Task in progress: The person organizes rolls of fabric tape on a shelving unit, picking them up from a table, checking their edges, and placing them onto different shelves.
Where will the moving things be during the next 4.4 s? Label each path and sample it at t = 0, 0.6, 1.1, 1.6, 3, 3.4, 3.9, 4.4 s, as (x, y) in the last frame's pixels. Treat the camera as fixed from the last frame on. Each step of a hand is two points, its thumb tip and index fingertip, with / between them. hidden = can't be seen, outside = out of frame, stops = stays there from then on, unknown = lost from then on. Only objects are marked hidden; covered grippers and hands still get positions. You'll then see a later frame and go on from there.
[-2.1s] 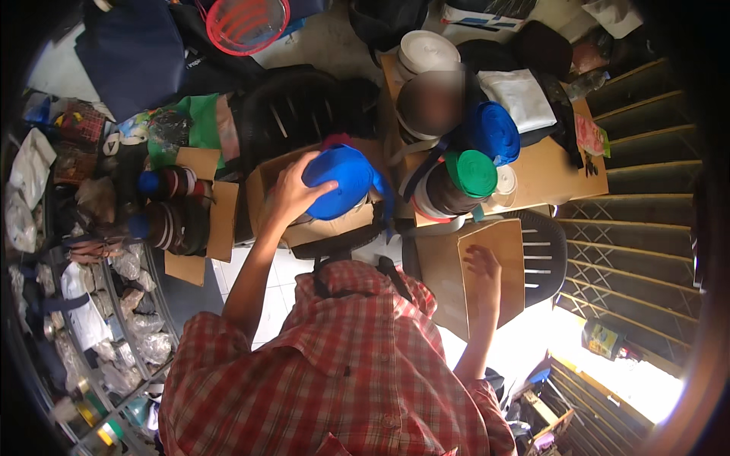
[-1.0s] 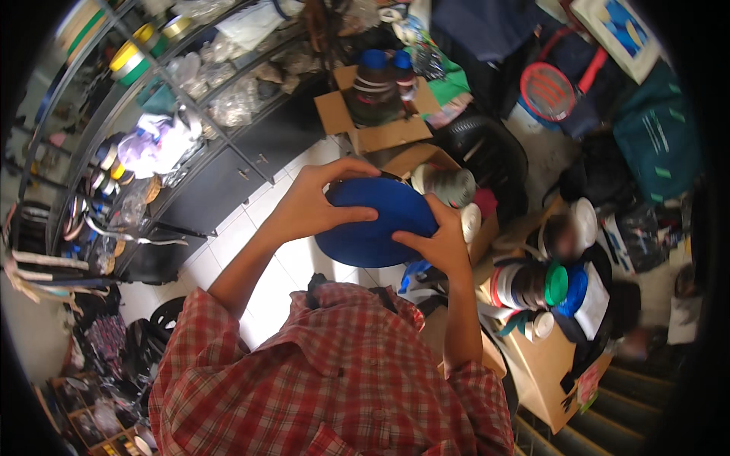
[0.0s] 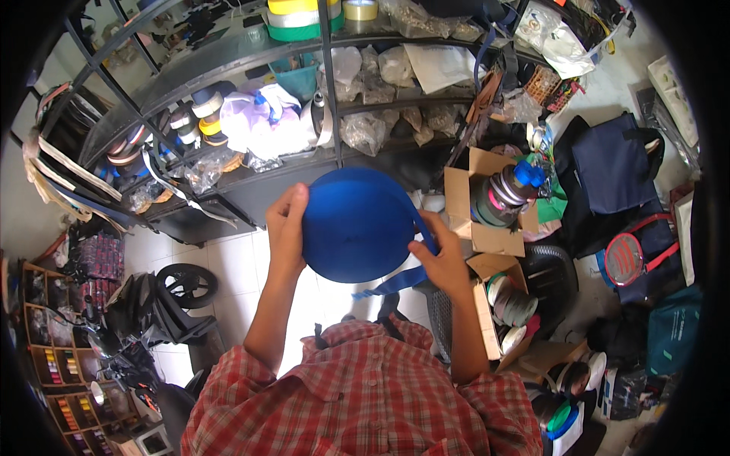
large blue fabric tape roll: (359, 226) (407, 139) (406, 142) (340, 144) (253, 105) (270, 116) (295, 102) (308, 78)
left hand: (302, 187)/(321, 195) (326, 137)/(339, 126) (404, 108)/(385, 107) (322, 109)/(314, 116) (203, 104)/(217, 91) (268, 92)/(263, 87) (286, 74)/(281, 77) (251, 59)/(270, 64)
right hand: (408, 239)/(413, 217) (447, 149)/(443, 140) (455, 129)/(457, 94) (396, 129)/(392, 107) (295, 100)/(314, 86) (292, 103)/(301, 78) (328, 75)/(332, 75) (369, 78)/(348, 88)

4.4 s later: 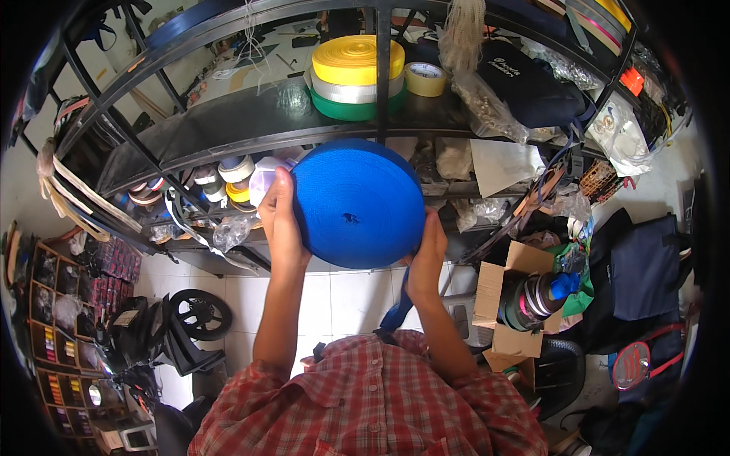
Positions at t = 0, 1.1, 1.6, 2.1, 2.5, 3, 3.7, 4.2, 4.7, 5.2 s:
large blue fabric tape roll: (357, 205) (383, 184) (394, 174) (323, 137) (287, 108) (308, 66) (368, 50) (356, 49) stops
left hand: (285, 172)/(310, 174) (320, 157)/(330, 161) (311, 203)/(323, 183) (269, 139)/(282, 129) (233, 122)/(253, 111) (272, 39)/(292, 39) (348, 19)/(351, 15) (305, 51)/(312, 42) (367, 250)/(378, 239) (444, 410)/(445, 412)
right hand: (430, 213)/(403, 217) (410, 177)/(423, 152) (453, 174)/(444, 152) (375, 122)/(375, 105) (340, 108)/(361, 91) (333, 71)/(363, 56) (339, 81)/(365, 55) (365, 139)/(373, 114) (408, 292)/(409, 284) (444, 448)/(447, 442)

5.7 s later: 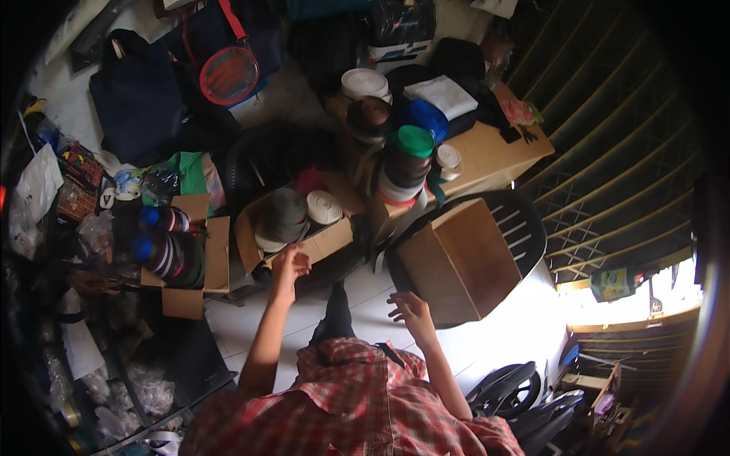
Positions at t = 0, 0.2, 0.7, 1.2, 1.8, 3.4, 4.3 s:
large white fabric tape roll: (365, 84) (365, 84) (369, 95) (363, 98) (378, 69) (542, 49) (574, 169)
left hand: (296, 246)/(305, 246) (305, 149)/(312, 152) (353, 92)/(347, 102) (352, 91)/(346, 100) (368, 65)/(359, 74) (422, 54)/(423, 62) (591, 147)/(587, 133)
right hand: (398, 301)/(392, 297) (414, 258)/(407, 258) (382, 120)/(382, 123) (364, 85)/(369, 84) (391, 115)/(387, 125) (560, 39)/(558, 45) (601, 161)/(604, 151)

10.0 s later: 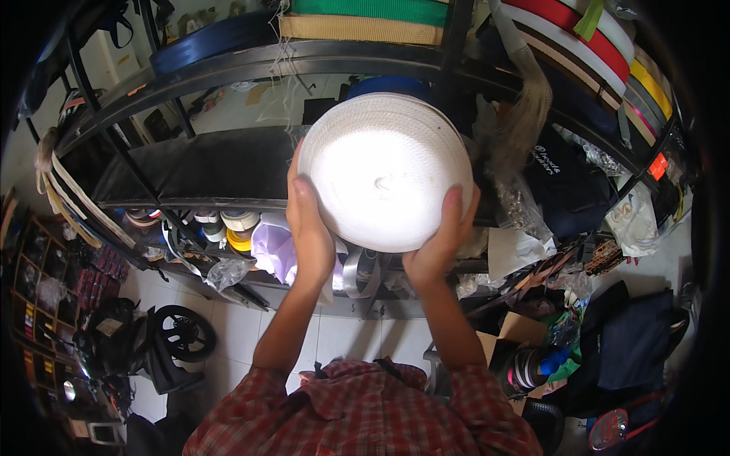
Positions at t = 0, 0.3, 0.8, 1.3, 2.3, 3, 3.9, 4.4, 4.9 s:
large white fabric tape roll: (384, 172) (360, 159) (362, 156) (336, 126) (387, 101) (398, 94) (398, 94) (398, 94) hidden
left hand: (299, 177)/(305, 151) (311, 199)/(298, 178) (301, 177)/(282, 150) (284, 112)/(294, 107) (350, 54)/(360, 58) (353, 202)/(365, 189) (536, 400)/(551, 414) outside outside
right hand: (456, 189)/(451, 169) (424, 183)/(423, 167) (417, 159)/(417, 149) (441, 173)/(427, 164) (448, 97)/(455, 86) (441, 261)/(425, 238) outside/(460, 443) outside outside

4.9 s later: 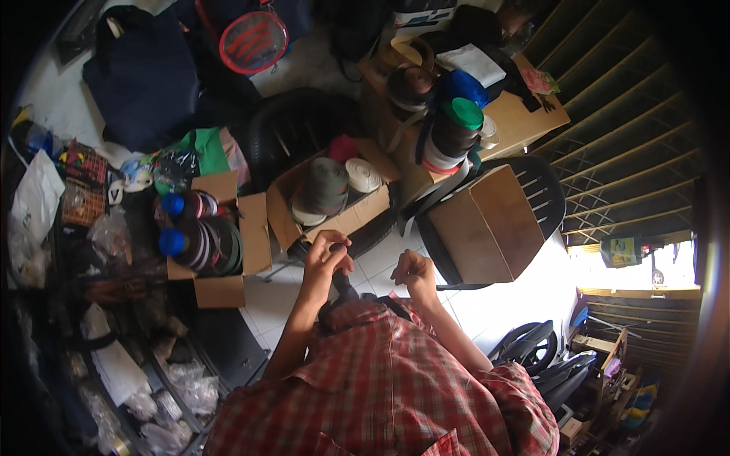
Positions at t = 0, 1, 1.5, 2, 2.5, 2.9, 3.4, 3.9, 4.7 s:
left hand: (340, 243)/(342, 242) (344, 203)/(337, 205) (424, 148)/(431, 153) (450, 124)/(434, 115) (445, 116)/(424, 110) (439, 117)/(424, 108) (435, 118)/(422, 110) (430, 126)/(421, 121) (433, 135)/(433, 133)
right hand: (403, 277)/(402, 275) (452, 200)/(444, 204) (499, 168)/(495, 164) (494, 157)/(488, 156) (491, 161)/(486, 160) (490, 163)/(485, 163) (489, 164)/(484, 164) (488, 149)/(486, 145) (471, 119)/(473, 121)

